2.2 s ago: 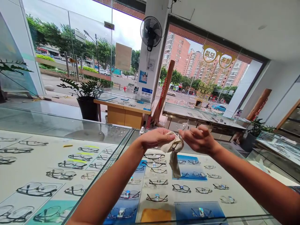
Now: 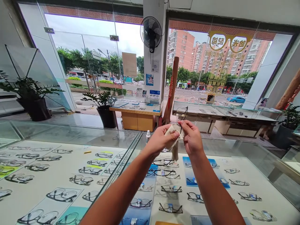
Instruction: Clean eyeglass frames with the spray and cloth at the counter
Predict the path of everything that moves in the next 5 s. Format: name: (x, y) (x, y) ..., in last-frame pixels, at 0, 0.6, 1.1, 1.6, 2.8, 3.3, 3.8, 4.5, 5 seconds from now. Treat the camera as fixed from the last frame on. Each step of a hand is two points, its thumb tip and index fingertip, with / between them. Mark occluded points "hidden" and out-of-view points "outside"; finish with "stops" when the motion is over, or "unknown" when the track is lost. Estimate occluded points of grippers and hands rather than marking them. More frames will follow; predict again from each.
thin metal-rimmed eyeglasses: (178, 124) (177, 124) (178, 125) (180, 125) (174, 130) (175, 128) (174, 119) (177, 117) (177, 117)
beige cleaning cloth: (173, 137) (172, 137) (172, 135) (167, 133) hidden hidden hidden hidden hidden
left hand: (182, 134)/(180, 132) (177, 126)/(176, 132) (178, 128)/(176, 133) (168, 120)/(168, 127) (174, 142)/(173, 121) (174, 137)/(169, 121) (165, 125)/(154, 108) (166, 124)/(153, 109) (167, 123)/(154, 111)
right hand: (181, 122)/(180, 123) (179, 122)/(178, 125) (179, 122)/(178, 125) (187, 119)/(184, 121) (182, 131)/(186, 139) (186, 127)/(184, 128) (187, 126)/(196, 112) (189, 125)/(202, 112) (191, 125)/(202, 114)

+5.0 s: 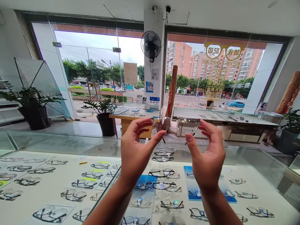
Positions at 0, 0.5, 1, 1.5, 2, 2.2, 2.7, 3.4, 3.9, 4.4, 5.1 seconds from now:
thin metal-rimmed eyeglasses: (175, 125) (177, 127) (169, 126) (168, 126) (172, 126) (175, 126) (177, 127) (172, 128) (173, 128) (172, 129) (170, 125)
left hand: (165, 132)/(151, 120) (165, 132)/(153, 123) (164, 133)/(146, 122) (163, 133)/(147, 121) (165, 132)/(150, 119) (165, 132)/(152, 119) (167, 132)/(155, 120) (167, 133)/(150, 122) (167, 133)/(151, 122) (167, 132)/(152, 125) (165, 131)/(151, 121)
right hand: (190, 134)/(200, 122) (190, 133)/(199, 122) (184, 133)/(191, 121) (183, 132)/(192, 123) (185, 133)/(198, 122) (185, 134)/(200, 123) (184, 135)/(200, 123) (184, 135)/(196, 123) (184, 135)/(197, 123) (183, 133)/(194, 123) (190, 125)/(190, 123)

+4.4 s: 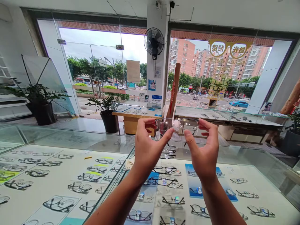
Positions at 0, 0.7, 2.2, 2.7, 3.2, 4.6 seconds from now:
thin metal-rimmed eyeglasses: (177, 126) (174, 122) (174, 132) (174, 135) (177, 128) (169, 159)
left hand: (171, 129)/(156, 121) (169, 128)/(156, 117) (174, 138)/(170, 125) (176, 143)/(171, 126) (177, 132)/(175, 136) (166, 160)/(166, 161)
right hand: (187, 131)/(199, 121) (195, 123)/(194, 121) (181, 133)/(181, 135) (181, 138)/(179, 139) (181, 129)/(180, 130) (184, 127)/(184, 143)

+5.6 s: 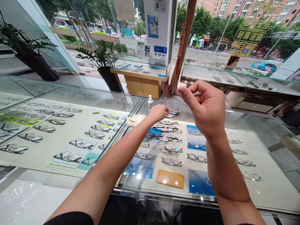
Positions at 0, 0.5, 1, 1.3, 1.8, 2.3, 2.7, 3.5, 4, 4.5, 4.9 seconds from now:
black-framed eyeglasses: (172, 114) (175, 98) (172, 123) (174, 124) (176, 128) (172, 122) (167, 119) (172, 119) (178, 117) (180, 121) (180, 121)
left hand: (167, 114)/(168, 114) (176, 98)/(174, 98) (173, 119)/(173, 119) (175, 122)/(173, 122) (178, 126)/(176, 127) (172, 117)/(171, 118) (166, 113)/(166, 114) (170, 118)/(171, 119) (172, 121)/(173, 122) (176, 124)/(177, 125) (177, 124)/(178, 124)
right hand: (178, 87)/(189, 103) (195, 96)/(195, 92) (177, 123)/(176, 123) (178, 123)/(177, 124) (180, 123)/(181, 125) (185, 122)/(187, 126) (186, 122)/(186, 124) (172, 130)/(170, 116) (185, 122)/(187, 111) (175, 127)/(174, 121) (176, 126)/(176, 122)

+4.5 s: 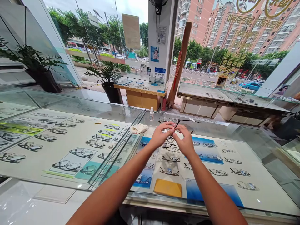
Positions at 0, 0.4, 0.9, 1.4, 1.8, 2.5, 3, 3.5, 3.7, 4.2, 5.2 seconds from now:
black-framed eyeglasses: (177, 126) (178, 126) (185, 126) (188, 124) (180, 128) (172, 132) (176, 130) (180, 128) (182, 128) stops
small white spray bottle: (151, 114) (151, 114) (151, 113) (153, 110) (153, 126) (162, 131) (162, 131) (168, 135) (161, 128) (121, 116) (119, 120)
left hand: (175, 130)/(175, 131) (175, 130)/(176, 130) (156, 115)/(151, 110) (158, 113)/(155, 113) (150, 113)/(155, 128) (164, 123)/(163, 137) (164, 123)/(162, 137) (172, 131)/(164, 142) (161, 122)/(161, 133) (126, 119)/(124, 118) (143, 133)/(146, 128)
right hand: (174, 133)/(172, 128) (174, 132)/(174, 129) (179, 129)/(177, 130) (182, 128)/(179, 128) (176, 130)/(174, 132) (170, 133)/(169, 137) (175, 131)/(171, 133) (180, 128)/(176, 130) (181, 127)/(177, 129) (185, 126)/(181, 127) (184, 127)/(181, 128)

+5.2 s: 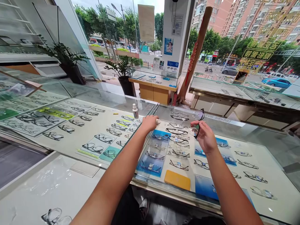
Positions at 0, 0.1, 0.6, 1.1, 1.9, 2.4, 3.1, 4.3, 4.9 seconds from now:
black-framed eyeglasses: (199, 123) (199, 123) (199, 123) (199, 124) (199, 123) (198, 124) (194, 127) (185, 131) (187, 130)
beige cleaning cloth: (156, 122) (157, 122) (159, 115) (157, 119) (158, 120) (164, 111) (178, 119) (181, 123) (181, 124)
left hand: (156, 125)/(159, 121) (156, 124)/(158, 122) (158, 108)/(156, 112) (156, 111)/(153, 109) (155, 118)/(152, 118) (158, 107)/(161, 105) (168, 108)/(175, 111) (186, 125)/(182, 124) (182, 121)/(182, 120)
right hand: (199, 123)/(195, 124) (199, 123)/(196, 124) (199, 122)/(196, 124) (199, 122)/(196, 124) (198, 123)/(195, 124) (198, 123)/(194, 125) (194, 127)/(189, 129) (184, 131)/(180, 135) (187, 130)/(183, 133)

